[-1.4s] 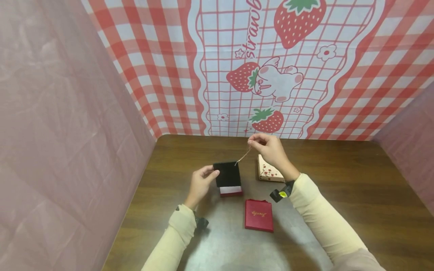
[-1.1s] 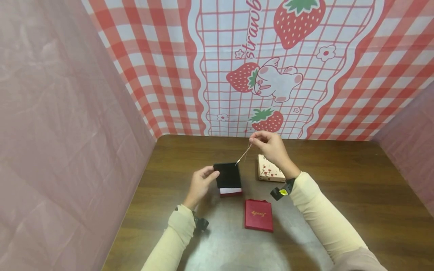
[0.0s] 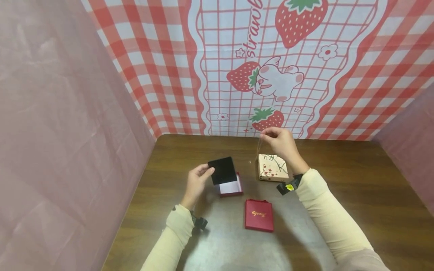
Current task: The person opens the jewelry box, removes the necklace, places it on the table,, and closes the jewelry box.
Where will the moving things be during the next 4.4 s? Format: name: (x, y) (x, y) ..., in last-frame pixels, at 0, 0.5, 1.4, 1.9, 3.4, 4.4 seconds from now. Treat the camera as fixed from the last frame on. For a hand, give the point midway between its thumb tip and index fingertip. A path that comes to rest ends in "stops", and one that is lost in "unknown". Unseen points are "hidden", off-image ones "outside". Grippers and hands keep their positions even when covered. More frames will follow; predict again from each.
thin chain necklace with pendant: (258, 148) (256, 150) (252, 139) (242, 152) (244, 167) (246, 172)
right hand: (264, 136) (262, 140) (258, 125) (252, 157) (252, 186) (252, 192)

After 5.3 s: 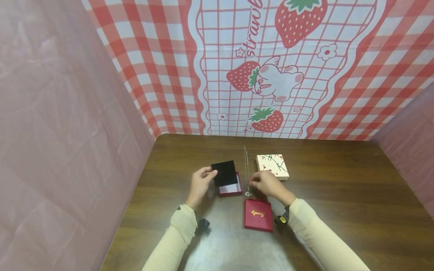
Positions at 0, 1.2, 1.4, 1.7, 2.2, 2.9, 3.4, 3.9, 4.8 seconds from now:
thin chain necklace with pendant: (247, 172) (249, 162) stops
black foam insert: (224, 173) (227, 176) (227, 176) (228, 178) stops
left hand: (220, 169) (222, 171) (223, 172) (224, 173) (223, 173) (223, 173) (224, 172) (223, 172) (225, 176)
right hand: (253, 183) (243, 175) (242, 176) (241, 176) stops

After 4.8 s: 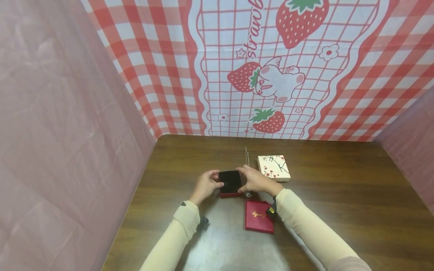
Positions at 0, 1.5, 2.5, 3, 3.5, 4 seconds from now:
right hand: (241, 180) (240, 184) (243, 179) (248, 179) (254, 183) (258, 198)

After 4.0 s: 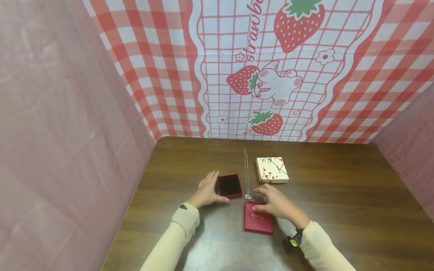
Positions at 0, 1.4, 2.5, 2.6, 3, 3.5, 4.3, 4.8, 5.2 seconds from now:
red box lid with gold lettering: (258, 218) (258, 215) (258, 209) (257, 206) (256, 194) (247, 184) (235, 182) (231, 183) (230, 183)
right hand: (256, 199) (263, 216) (263, 209) (263, 207) (261, 194) (253, 184) (240, 181) (237, 182) (235, 182)

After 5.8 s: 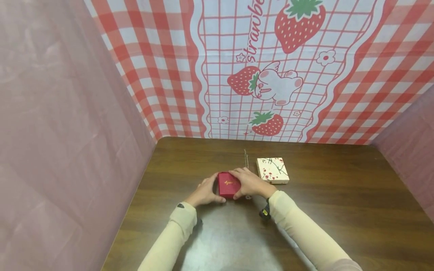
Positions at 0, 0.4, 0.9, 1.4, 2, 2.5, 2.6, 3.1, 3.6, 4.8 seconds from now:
red jewelry box base: hidden hidden hidden hidden hidden hidden hidden hidden (230, 195) (220, 175)
red box lid with gold lettering: (230, 184) (229, 183) (230, 184) (231, 184) (231, 184) (231, 185) (231, 185) (231, 185) (228, 183) (218, 165)

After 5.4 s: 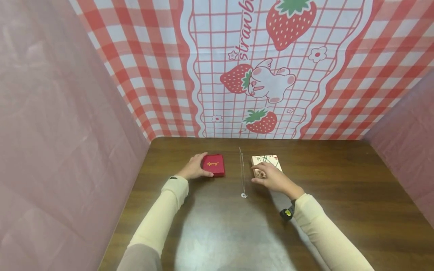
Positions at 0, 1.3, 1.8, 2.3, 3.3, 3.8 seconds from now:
left hand: (215, 163) (230, 153) (238, 156) (246, 159) (258, 167) (261, 168)
right hand: (256, 173) (264, 167) (267, 167) (270, 164) (272, 169) (272, 168)

